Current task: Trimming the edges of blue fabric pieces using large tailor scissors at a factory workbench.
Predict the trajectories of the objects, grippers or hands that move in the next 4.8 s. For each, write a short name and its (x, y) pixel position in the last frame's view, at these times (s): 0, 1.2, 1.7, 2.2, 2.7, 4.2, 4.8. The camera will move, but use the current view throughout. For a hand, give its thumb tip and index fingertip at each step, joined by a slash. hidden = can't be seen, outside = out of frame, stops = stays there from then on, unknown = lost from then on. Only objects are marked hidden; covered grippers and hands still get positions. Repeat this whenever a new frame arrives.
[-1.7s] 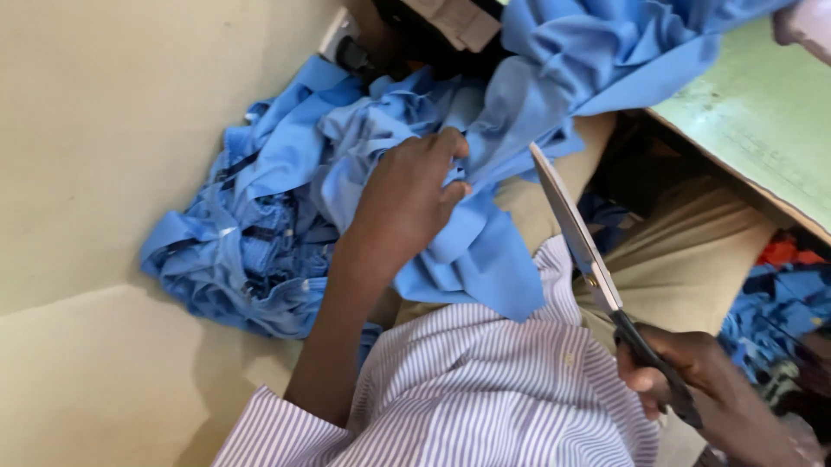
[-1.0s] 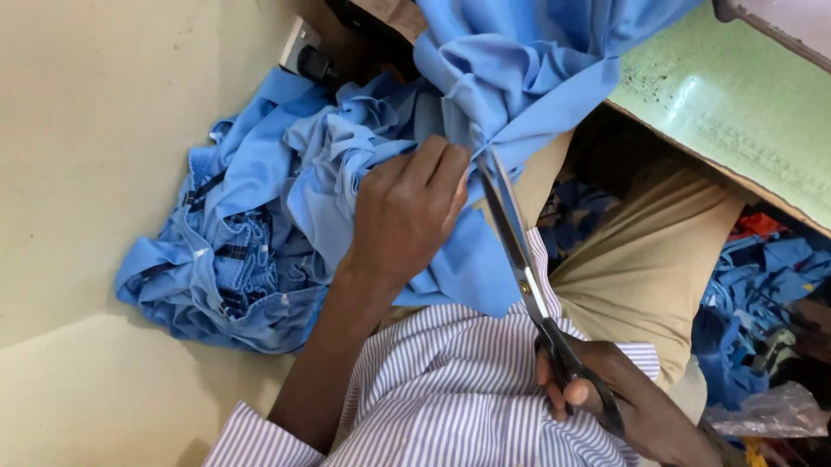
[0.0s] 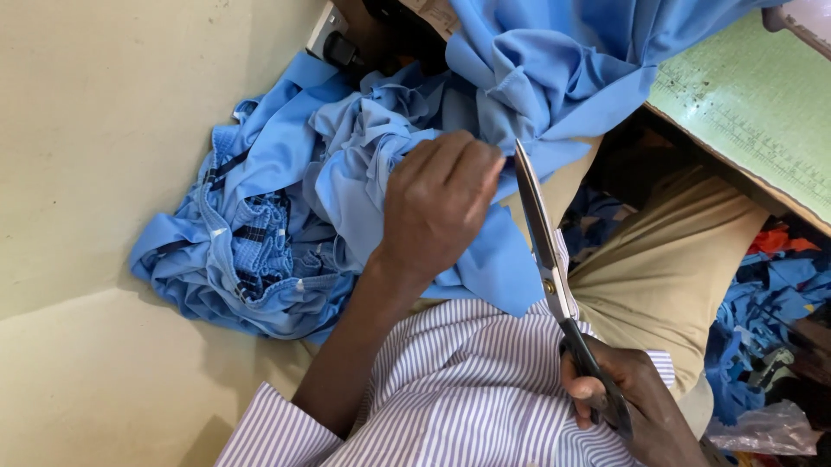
large black-handled tailor scissors: (556, 287) (550, 264) (550, 252) (571, 278) (609, 275) (587, 293) (571, 271)
light blue sewn fabric piece: (552, 71) (556, 69) (551, 8) (558, 30) (591, 16) (582, 48) (565, 35)
left hand: (496, 147)/(487, 173) (433, 140)/(455, 170) (413, 136)/(431, 172) (440, 158)/(439, 153) (551, 125)/(546, 124) (522, 139)/(521, 129) (513, 109)/(514, 152)
right hand: (568, 369)/(576, 396) (572, 357)/(582, 360) (574, 336)/(601, 355) (594, 354)/(609, 386) (626, 360)/(603, 383) (636, 379)/(580, 395) (581, 353)/(587, 377)

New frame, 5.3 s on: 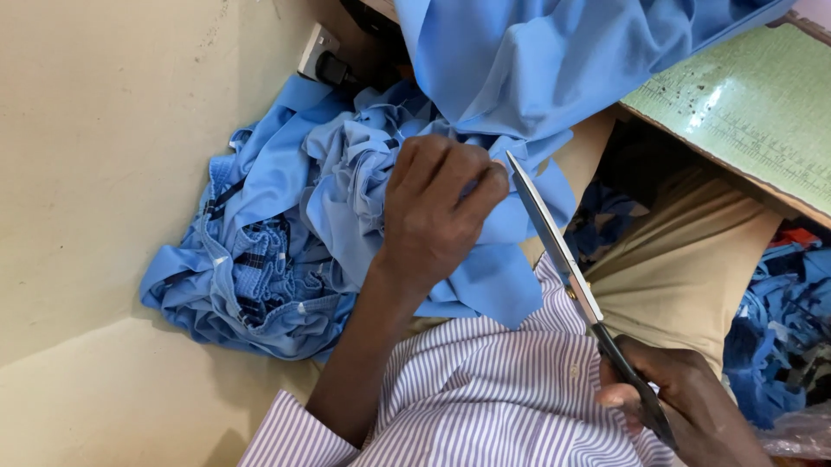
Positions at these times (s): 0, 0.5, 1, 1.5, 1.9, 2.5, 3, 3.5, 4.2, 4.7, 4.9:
large black-handled tailor scissors: (580, 293) (595, 306) (583, 301) (595, 307) (612, 284) (634, 231) (652, 228) (659, 253) (650, 214) (647, 221) (651, 229)
light blue sewn fabric piece: (532, 71) (534, 72) (531, 78) (532, 76) (537, 68) (541, 31) (545, 33) (588, 11) outside outside outside
left hand: (485, 143)/(492, 185) (497, 141)/(492, 151) (490, 151)/(496, 179) (492, 158)/(486, 159) (541, 134)/(526, 125) (499, 94)/(505, 132) (479, 102)/(498, 142) (574, 119)/(594, 48) (657, 37)/(637, 71) (639, 39)/(638, 57) (594, 47)/(617, 55)
right hand: (596, 387)/(613, 406) (634, 395)/(612, 425) (601, 390)/(612, 416) (623, 395)/(638, 427) (641, 371)/(616, 398) (661, 341)/(681, 335) (683, 325)/(720, 338) (674, 346)/(673, 381) (683, 310)/(628, 326) (657, 311)/(648, 335) (674, 320)/(650, 344)

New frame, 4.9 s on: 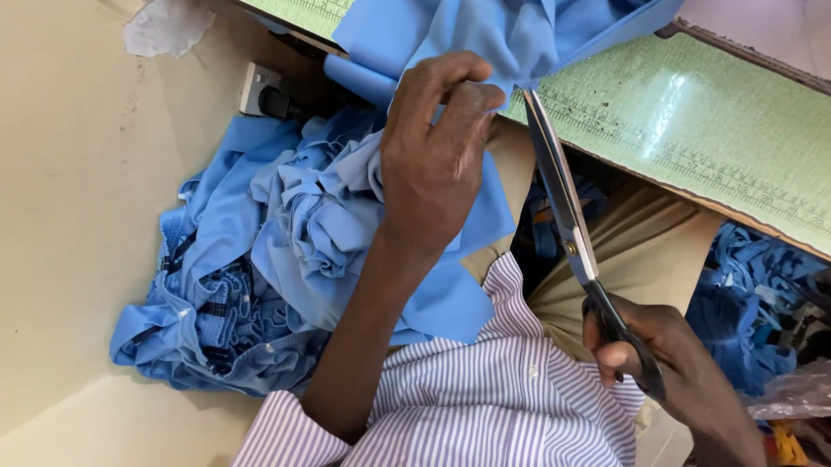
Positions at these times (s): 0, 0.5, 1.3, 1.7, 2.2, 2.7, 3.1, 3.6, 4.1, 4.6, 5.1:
large black-handled tailor scissors: (579, 248) (567, 241) (623, 272) (650, 296) (616, 175) (605, 251) (494, 286) (515, 272) (553, 303) (523, 309) (510, 313)
light blue sewn fabric piece: (493, 36) (492, 45) (560, 7) outside (482, 83) (484, 85) (467, 99) (455, 114) (461, 124) (526, 100) (500, 128)
left hand: (477, 93)/(495, 104) (496, 92)/(497, 106) (571, 87)/(579, 55) (511, 11)/(507, 25) (424, 189)/(438, 193) (362, 149)/(368, 159) (369, 164)/(370, 192) (374, 167)/(377, 183) (363, 173)/(354, 179) (457, 148)/(457, 156) (412, 180)/(435, 216)
right hand: (599, 344)/(591, 360) (585, 339)/(581, 347) (644, 375)/(615, 385) (661, 401)/(621, 404) (646, 274)/(601, 296) (609, 345)/(578, 353) (514, 383)/(523, 389) (527, 374)/(559, 379) (565, 389)/(589, 420) (552, 407)/(522, 412) (546, 419)/(515, 419)

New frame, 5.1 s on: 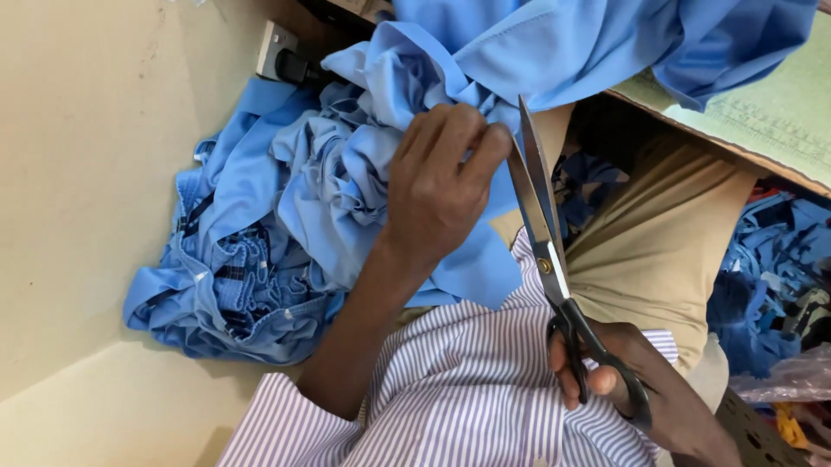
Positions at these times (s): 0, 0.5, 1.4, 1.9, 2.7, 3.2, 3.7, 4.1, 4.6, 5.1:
large black-handled tailor scissors: (549, 266) (544, 274) (563, 273) (569, 260) (565, 236) (568, 241) (587, 260) (589, 262) (589, 232) (595, 235)
light blue sewn fabric piece: (565, 52) (542, 62) (554, 52) (548, 54) (541, 57) (531, 61) (540, 65) (589, 55) (597, 37) (594, 39)
left hand: (463, 115)/(486, 153) (478, 116)/(475, 159) (459, 126)/(476, 116) (500, 104)/(496, 88) (477, 95)/(485, 104) (476, 100)/(473, 102) (461, 108)/(464, 102) (540, 46)/(559, 73) (565, 52)/(581, 87) (571, 57)/(581, 80)
right hand: (594, 365)/(550, 375) (567, 377)/(546, 384) (594, 370)/(561, 385) (599, 356)/(570, 367) (571, 346)/(572, 341) (578, 340)/(586, 349) (600, 349)/(596, 366) (605, 350)/(566, 361) (607, 326)/(565, 338) (590, 320)/(585, 347)

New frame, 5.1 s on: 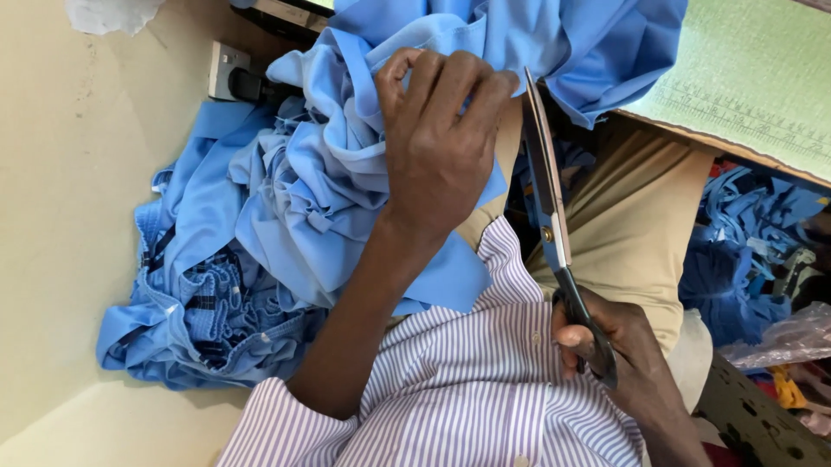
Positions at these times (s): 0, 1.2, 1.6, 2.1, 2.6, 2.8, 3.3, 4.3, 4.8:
large black-handled tailor scissors: (554, 235) (670, 123) (729, 79) outside (601, 208) (512, 256) (519, 212) (563, 248) (553, 228)
light blue sewn fabric piece: (513, 45) (494, 51) (499, 48) outside outside (501, 3) (497, 19) (505, 25) (503, 6)
left hand: (493, 65)/(507, 88) (395, 100)/(381, 101) (398, 86)/(417, 54) outside (411, 66)/(428, 77) (421, 64)/(430, 88) (421, 68)/(424, 99) (508, 41)/(527, 69) (552, 61)/(548, 82)
right hand: (554, 323)/(556, 347) (574, 237)/(602, 246) (561, 143)/(614, 141) outside (566, 302)/(570, 309) (541, 345)/(533, 361) (533, 314)/(546, 325) (571, 334)/(542, 349) (549, 312)/(535, 335)

